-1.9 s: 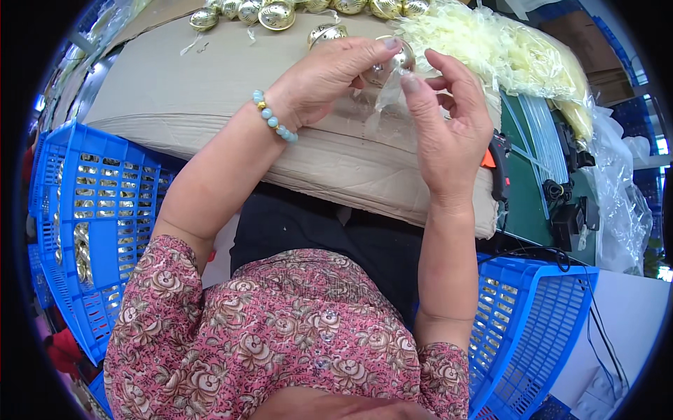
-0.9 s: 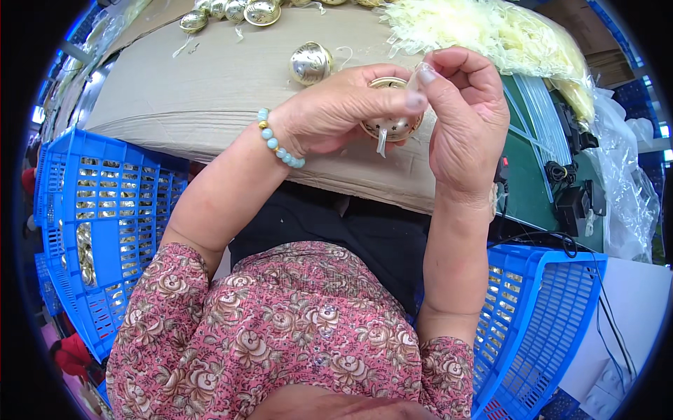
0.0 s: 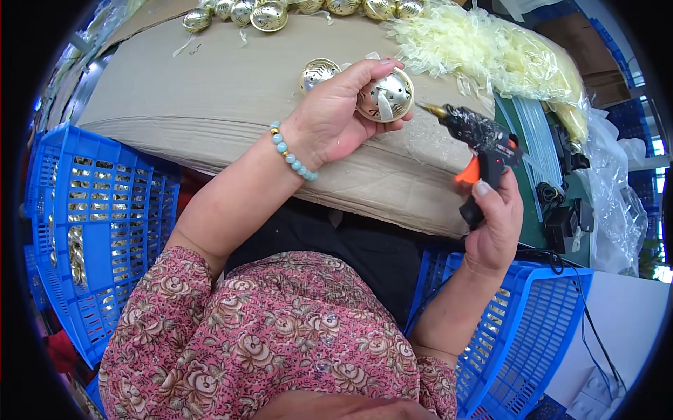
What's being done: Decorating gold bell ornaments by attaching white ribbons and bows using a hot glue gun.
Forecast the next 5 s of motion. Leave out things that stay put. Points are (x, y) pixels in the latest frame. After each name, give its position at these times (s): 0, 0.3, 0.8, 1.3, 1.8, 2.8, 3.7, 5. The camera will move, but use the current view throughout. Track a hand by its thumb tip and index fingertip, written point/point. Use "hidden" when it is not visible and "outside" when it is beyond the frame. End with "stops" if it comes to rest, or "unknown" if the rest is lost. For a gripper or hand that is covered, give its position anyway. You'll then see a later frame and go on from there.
gold bell ornament: (385, 94) (387, 93) (385, 89) (376, 93) (346, 80) (354, 100) (387, 122) (375, 130)
black and orange hot glue gun: (484, 140) (470, 140) (461, 136) (482, 141) (502, 159) stops
sheer white ribbon bow: hidden hidden hidden hidden hidden (426, 125) (388, 138) (387, 118)
left hand: (383, 64)/(401, 69) (381, 61)/(401, 66) (382, 59)/(389, 67) (366, 64)/(386, 69) (331, 53)/(352, 54) (347, 73)/(371, 74) (380, 84)/(410, 98) (367, 105)/(385, 94)
right hand: (480, 183)/(483, 150) (468, 170)/(462, 146) (457, 162)/(446, 148) (480, 163)/(474, 148) (420, 82)/(421, 73) (430, 125)/(432, 126) (411, 135)/(409, 136) (401, 123)/(403, 128)

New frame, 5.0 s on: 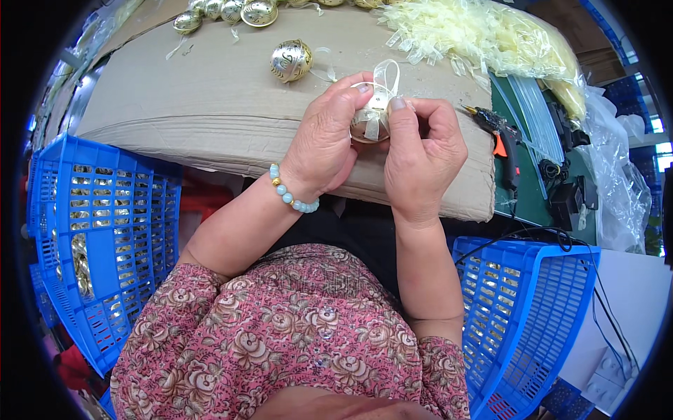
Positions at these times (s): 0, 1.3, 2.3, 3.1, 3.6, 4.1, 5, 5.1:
gold bell ornament: (291, 60) (347, 78) (378, 107) (343, 74) (360, 80) (369, 82) (329, 74) (328, 73)
black and orange hot glue gun: (503, 136) (503, 136) (503, 136) (540, 134) (468, 110) (459, 106) (513, 138) (513, 138)
left hand: (362, 88)/(379, 77) (339, 62)/(362, 52) (384, 68)/(408, 91) (340, 39)/(362, 51) (357, 46)/(377, 60) (364, 47)/(381, 61) (319, 48)/(346, 53) (319, 47)/(346, 52)
right hand: (398, 104)/(400, 108) (500, 158)/(494, 134) (407, 59)/(413, 54) (518, 166)/(524, 157) (473, 144)/(463, 118) (461, 139)/(457, 119) (444, 57)/(449, 48) (450, 62)/(454, 54)

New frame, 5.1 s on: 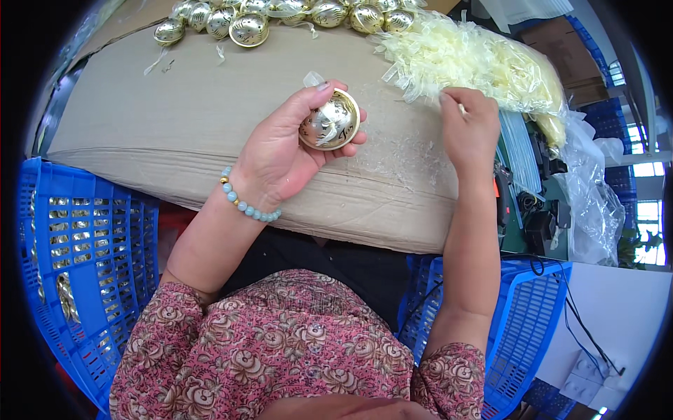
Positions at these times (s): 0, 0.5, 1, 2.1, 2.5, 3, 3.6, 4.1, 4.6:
gold bell ornament: (328, 119) (373, 149) (370, 161) (298, 73) (367, 132) (387, 153) (378, 159) (373, 164) (371, 166)
sheer white ribbon bow: (454, 103) (447, 127) (428, 164) (406, 196) (399, 222) (389, 173) (418, 157) (404, 151) (397, 151)
left hand: (318, 85)/(345, 90) (380, 128)/(404, 117) (379, 130)/(400, 136) (284, 42)/(308, 48) (365, 98)/(382, 99) (387, 125)/(407, 127) (398, 170)/(387, 126) (369, 141)/(383, 133) (364, 137)/(383, 133)
right hand: (444, 100)/(449, 91) (457, 142)/(443, 134) (457, 187)/(454, 122) (429, 202)/(418, 187) (422, 213)/(418, 200) (410, 173)/(411, 161) (411, 169)/(417, 167) (403, 162)/(401, 162) (401, 157)/(399, 160)

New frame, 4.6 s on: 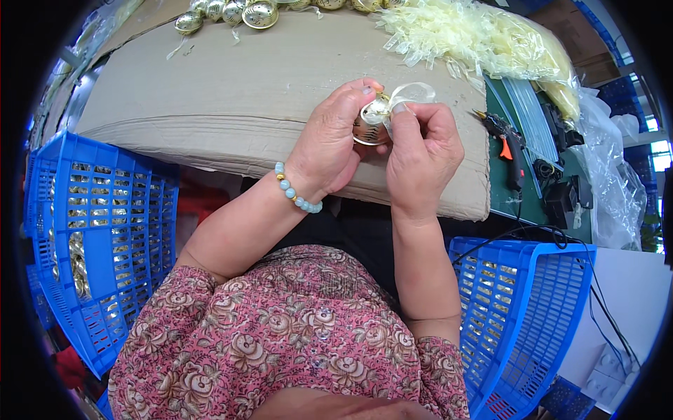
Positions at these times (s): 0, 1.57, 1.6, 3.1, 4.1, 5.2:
gold bell ornament: (330, 2) (380, 38) (384, 43) (381, 63) (377, 82) (357, 64)
black and orange hot glue gun: (508, 140) (508, 140) (508, 140) (508, 140) hidden (452, 94)
left hand: (363, 90)/(383, 88) (387, 24)/(392, 29) (387, 23)/(399, 38) (376, 27)/(392, 54) (399, 65)/(403, 74) (356, 40)/(378, 48)
right hand: (401, 108)/(400, 112) (425, 98)/(454, 63) (400, 84)/(431, 41) (414, 71)/(416, 63) (477, 78)/(479, 72) (455, 125)/(450, 101)

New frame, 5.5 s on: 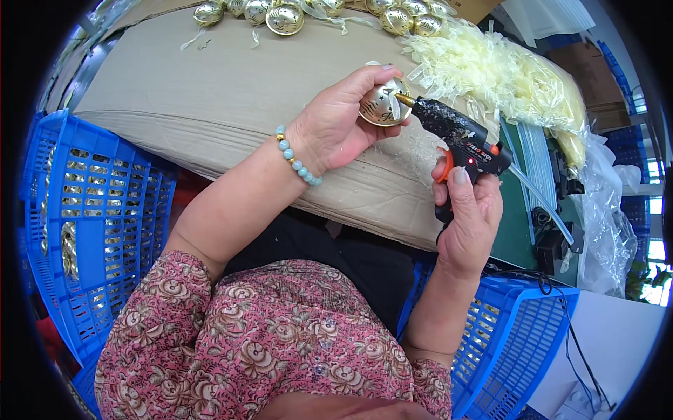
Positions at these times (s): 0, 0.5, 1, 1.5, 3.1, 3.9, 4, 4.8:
gold bell ornament: (385, 102) (385, 104) (375, 99) (367, 93) (362, 89) (368, 92) (370, 92) (387, 130)
black and orange hot glue gun: (463, 140) (466, 145) (482, 159) (490, 173) stops
left hand: (382, 69)/(402, 78) (382, 70)/(402, 80) (373, 65)/(388, 70) (365, 63)/(369, 69) (351, 56)/(377, 61) (359, 60)/(386, 62) (361, 61)/(386, 63) (388, 98)/(418, 106)
right hand: (458, 168)/(454, 149) (462, 172)/(456, 156) (489, 162)/(499, 160) (373, 125)/(368, 102) (447, 82)/(444, 68) (450, 78)/(449, 69) (446, 77)/(444, 67) (486, 134)/(458, 116)

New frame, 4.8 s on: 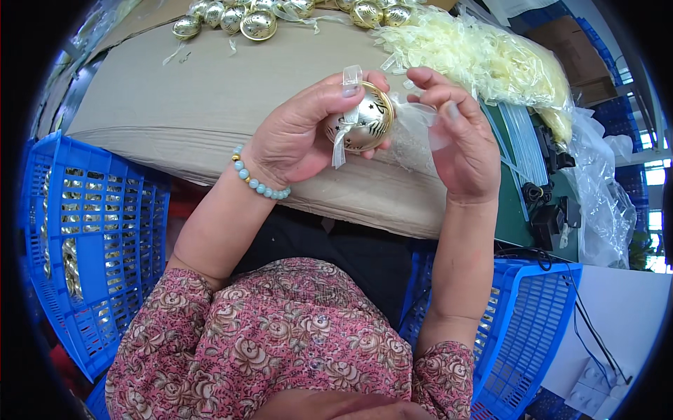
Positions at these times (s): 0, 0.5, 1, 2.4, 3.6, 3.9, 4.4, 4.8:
gold bell ornament: (360, 118) (333, 106) (358, 121) (352, 128) (553, 249) hidden hidden hidden
gold bell ornament: (258, 24) (258, 24) (258, 24) (258, 24) (258, 24) (269, 22) (354, 66) (373, 91)
sheer white ribbon bow: (414, 118) (399, 129) (362, 134) (361, 110) (555, 235) hidden hidden hidden
left hand: (356, 87)/(388, 92) (337, 85)/(356, 77) (361, 84)/(375, 89) (347, 98)/(367, 101) (264, 10)/(266, 1) (281, 30)/(284, 9) (347, 26)/(369, 56) (363, 55)/(393, 73)
right hand: (457, 111)/(428, 97) (423, 131)/(414, 124) (383, 142)/(380, 131) (381, 118)/(380, 115) (546, 260)/(576, 266) (567, 309)/(567, 309) (390, 86)/(396, 69) (422, 94)/(417, 74)

